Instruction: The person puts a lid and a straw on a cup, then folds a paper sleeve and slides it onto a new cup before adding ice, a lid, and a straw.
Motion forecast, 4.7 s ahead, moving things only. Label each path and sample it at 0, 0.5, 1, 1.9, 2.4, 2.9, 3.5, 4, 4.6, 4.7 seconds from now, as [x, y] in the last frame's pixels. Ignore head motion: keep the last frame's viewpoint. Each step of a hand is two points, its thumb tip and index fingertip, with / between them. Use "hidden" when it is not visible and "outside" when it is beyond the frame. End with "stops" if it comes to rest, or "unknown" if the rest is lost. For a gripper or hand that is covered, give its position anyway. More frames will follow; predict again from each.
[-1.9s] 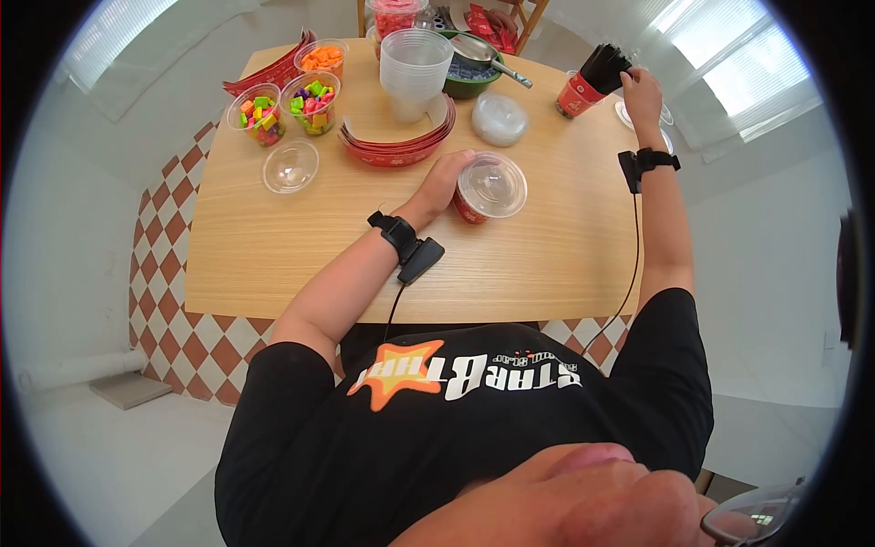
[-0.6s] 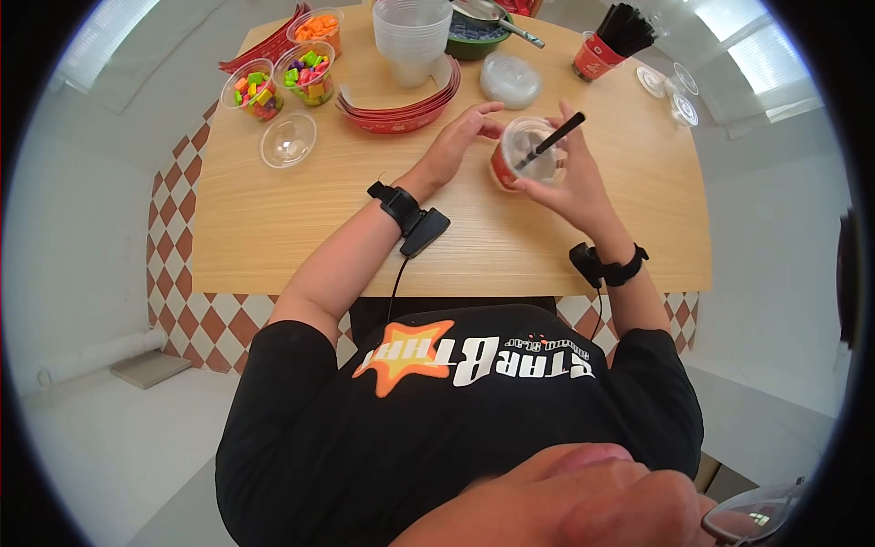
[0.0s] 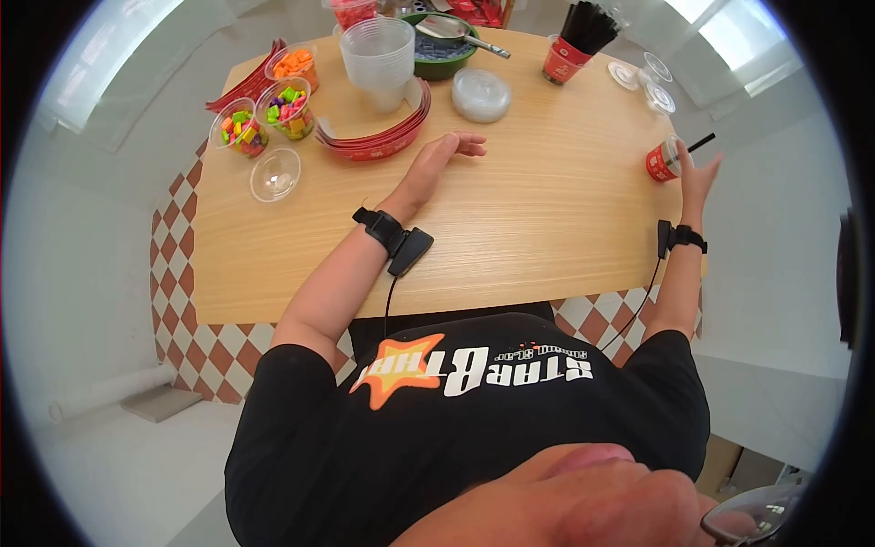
red paper sleeve: hidden hidden [365, 146] [467, 119] [497, 158] [486, 155] [483, 167] [480, 166] [479, 177] [478, 181]
left hand: [451, 134]/[480, 139] [470, 158]/[482, 152] [475, 166]/[479, 148] [455, 133]/[463, 114] [462, 140]/[448, 107] [459, 140]/[469, 114] [483, 173]/[488, 157] [477, 159]/[482, 146] [471, 159]/[490, 157] [468, 157]/[485, 159]
right hand: [674, 144]/[714, 150] [439, 131]/[441, 120] [411, 140]/[408, 130] [514, 140]/[523, 140] [537, 127]/[545, 105] [497, 168]/[503, 117] [484, 182]/[499, 141] [488, 177]/[500, 141] [497, 160]/[497, 166] [495, 162]/[495, 168]

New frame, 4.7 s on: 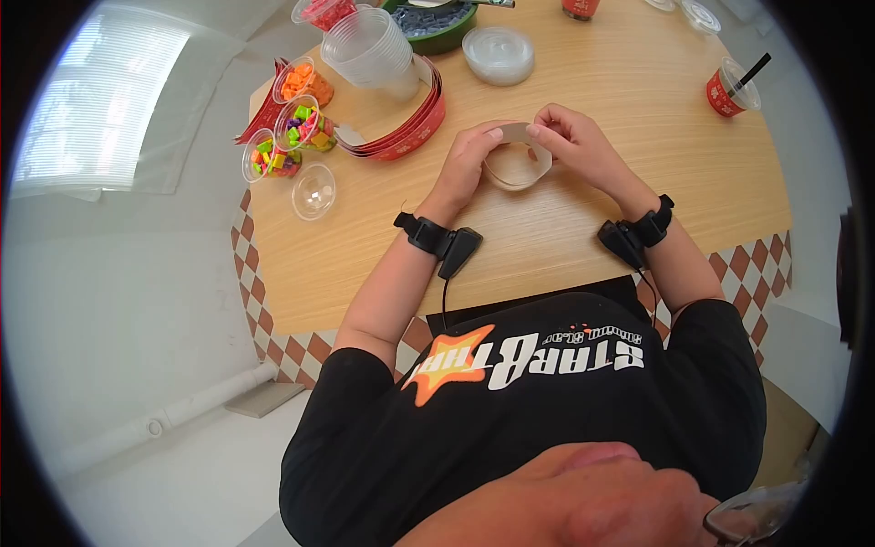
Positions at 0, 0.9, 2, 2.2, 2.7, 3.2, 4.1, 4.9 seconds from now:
red paper sleeve: [517, 156] [522, 161] [514, 150] [512, 150] [502, 158] [491, 161] [493, 160] [498, 161]
clear plastic cup: hidden hidden [347, 53] [344, 41] [483, 120] [496, 131] stops
metal ice scoop: [454, 3] [454, 3] [454, 3] [454, 3] [454, 3] [454, 3] [416, 0] [432, 5]
left hand: [498, 133]/[521, 128] [502, 135]/[519, 133] [486, 120]/[503, 113] [482, 117]/[502, 113] [420, 110]/[484, 93] [456, 112]/[486, 96] [461, 113]/[496, 104] [459, 110]/[498, 104]
right hand: [531, 131]/[534, 136] [520, 148]/[526, 139] [369, 56]/[363, 45] [370, 35]/[367, 24] [526, 125]/[524, 113] [480, 38]/outside outside outside

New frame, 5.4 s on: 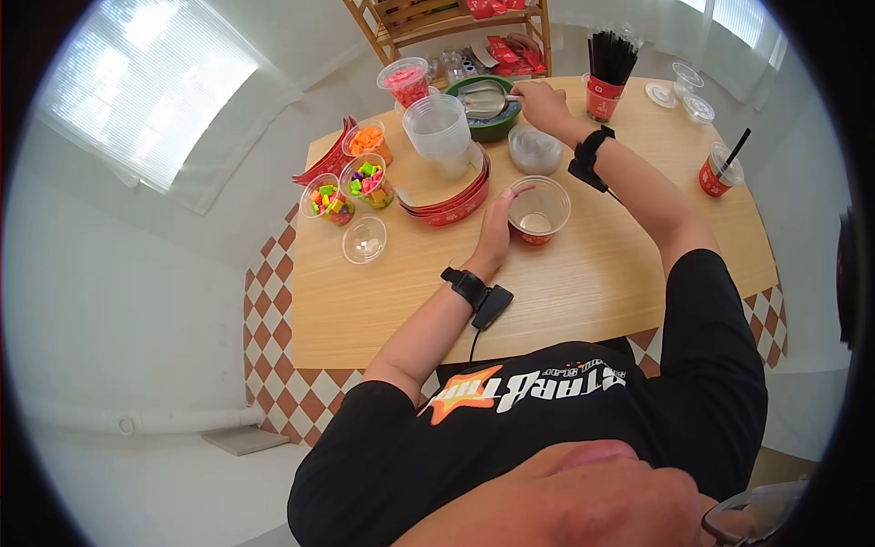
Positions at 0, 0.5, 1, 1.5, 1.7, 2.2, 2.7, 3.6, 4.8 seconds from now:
red paper sleeve: [535, 237] [530, 236] [518, 239] [513, 239] [511, 239] [512, 239] [513, 240] [504, 245] [515, 242]
clear plastic cup: [537, 209] [534, 210] [523, 215] [521, 214] [518, 214] [519, 214] [519, 215] [508, 222] [525, 221]
metal ice scoop: [485, 98] [500, 94] [557, 155] [500, 92] [490, 91] stops
clear plastic lid: hidden hidden hidden hidden hidden [523, 149] [522, 147] [522, 211] [535, 211]
right hand: [521, 98]/[515, 94] [542, 98]/[538, 95] [615, 142]/[604, 132] [540, 96]/[534, 91] [527, 95]/[521, 89] [546, 167]/[539, 155] [549, 150]/[548, 142] [527, 234]/[513, 178] [610, 27]/[610, 15]

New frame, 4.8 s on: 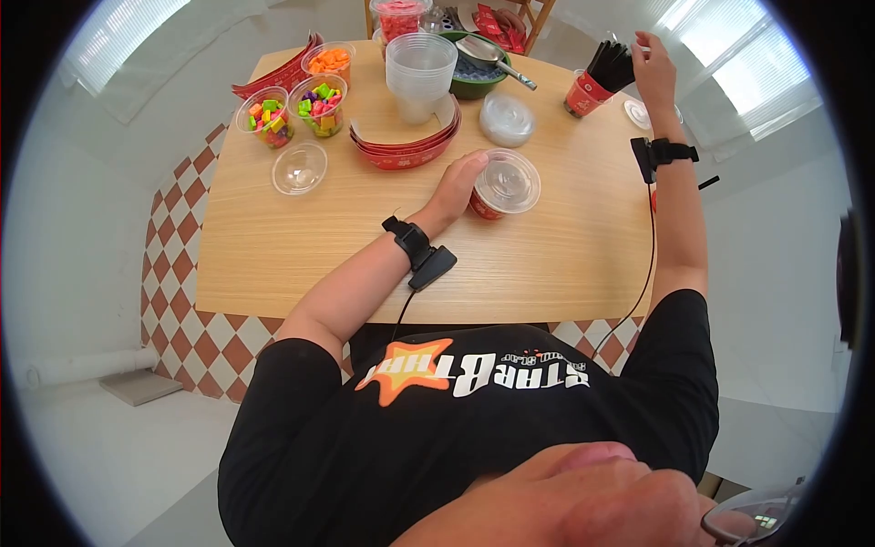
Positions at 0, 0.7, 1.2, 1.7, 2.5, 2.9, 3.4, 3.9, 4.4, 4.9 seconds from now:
red paper sleeve: [484, 206] [484, 206] [486, 207] [486, 208] [484, 206] [636, 211] [676, 247] stops
clear plastic cup: [502, 187] [502, 186] [503, 185] [503, 187] [503, 189] [651, 205] [686, 246] stops
clear plastic lid: [507, 181] [507, 180] [507, 180] [508, 180] [508, 183] [662, 201] [696, 244] stops
black straw: hidden hidden hidden [615, 54] [524, 168] [689, 195] [715, 240] stops
red paper sleeve: hidden hidden hidden hidden hidden hidden hidden hidden [388, 148] [484, 132]
left hand: [483, 156]/[506, 159] [481, 156]/[506, 161] [483, 156]/[505, 159] [483, 156]/[506, 159] [485, 157]/[509, 163] [484, 153]/[509, 161] [481, 152]/[505, 159] [490, 175]/[501, 173] [493, 184]/[500, 173] [490, 159]/[484, 138]
right hand: [635, 44]/[639, 35] [611, 51]/[615, 43] [609, 52]/[614, 46] [658, 36]/[662, 27] [494, 214]/[537, 134] [642, 206]/[686, 192] [688, 228]/[725, 243] [487, 154]/[484, 134] [435, 149]/[436, 142] [527, 146]/[527, 135]

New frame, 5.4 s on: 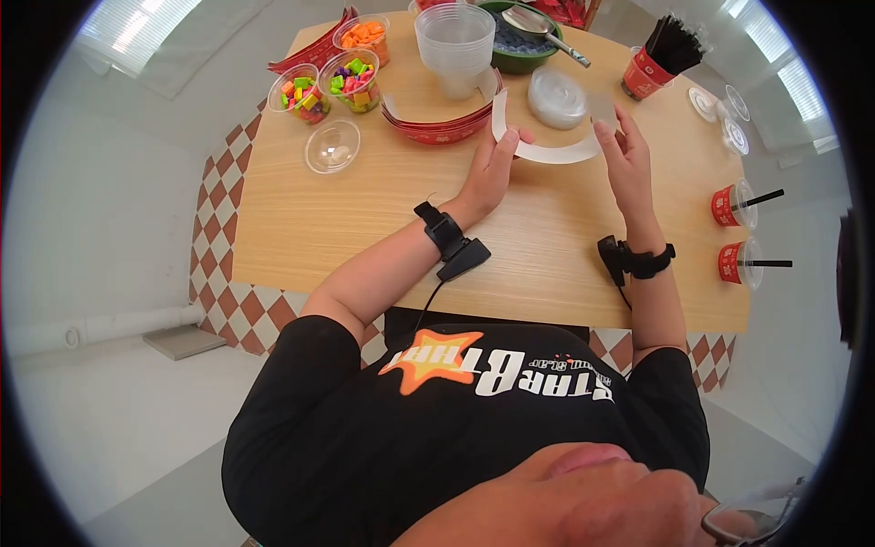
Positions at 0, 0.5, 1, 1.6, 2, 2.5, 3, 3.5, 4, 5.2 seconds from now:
red paper sleeve: [550, 150] [544, 148] [546, 152] [542, 158] [542, 158] [542, 161] [540, 157] [541, 161] [536, 155] [536, 184]
left hand: [508, 131]/[509, 109] [533, 156]/[543, 124] [532, 167]/[546, 140] [539, 159]/[546, 142] [538, 160]/[546, 144] [538, 158]/[547, 143] [535, 158]/[543, 141] [542, 158]/[546, 142] [530, 154]/[538, 136] [522, 156]/[545, 147]
right hand: [598, 123]/[597, 104] [555, 163]/[575, 98] [555, 171]/[578, 98] [560, 165]/[566, 141] [560, 162]/[569, 146] [558, 159]/[561, 149] [561, 156]/[561, 143] [560, 160]/[555, 142] [557, 157]/[549, 135] [522, 90]/[514, 64]

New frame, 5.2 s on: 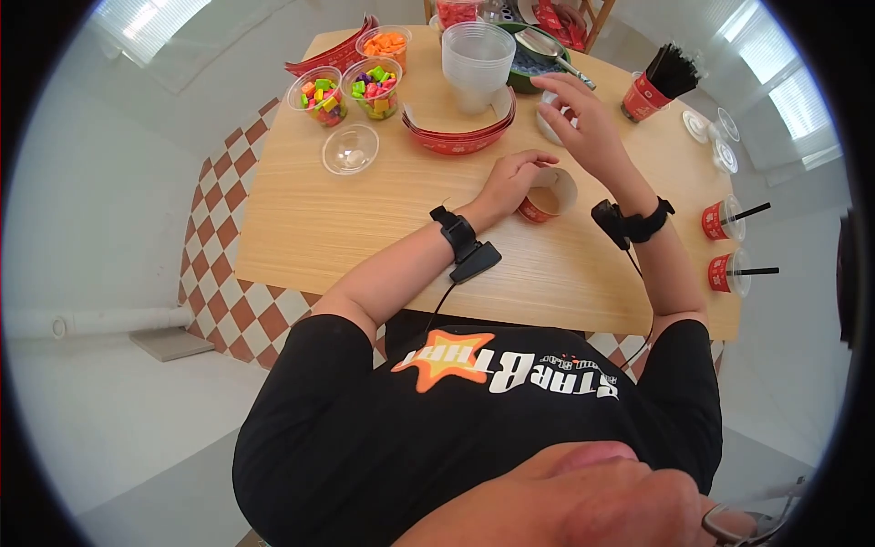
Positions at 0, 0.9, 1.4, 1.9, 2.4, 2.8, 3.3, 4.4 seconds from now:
metal ice scoop: [543, 44] [543, 44] [543, 44] [542, 43] [557, 36] [548, 45] [540, 51] [595, 146]
red paper sleeve: [545, 196] [544, 195] [529, 204] stops
clear plastic cup: hidden [564, 109] [546, 181] stops
left hand: [534, 169]/[554, 162] [517, 137]/[547, 145] [521, 137]/[551, 147] [530, 147]/[553, 149] stops
right hand: [541, 107]/[535, 83] [596, 133]/[601, 127] [563, 192]/[563, 161] [563, 69]/[569, 59] [601, 48]/[592, 38] [587, 58]/[578, 47] [579, 54]/[572, 49] [656, 163]/[646, 147]

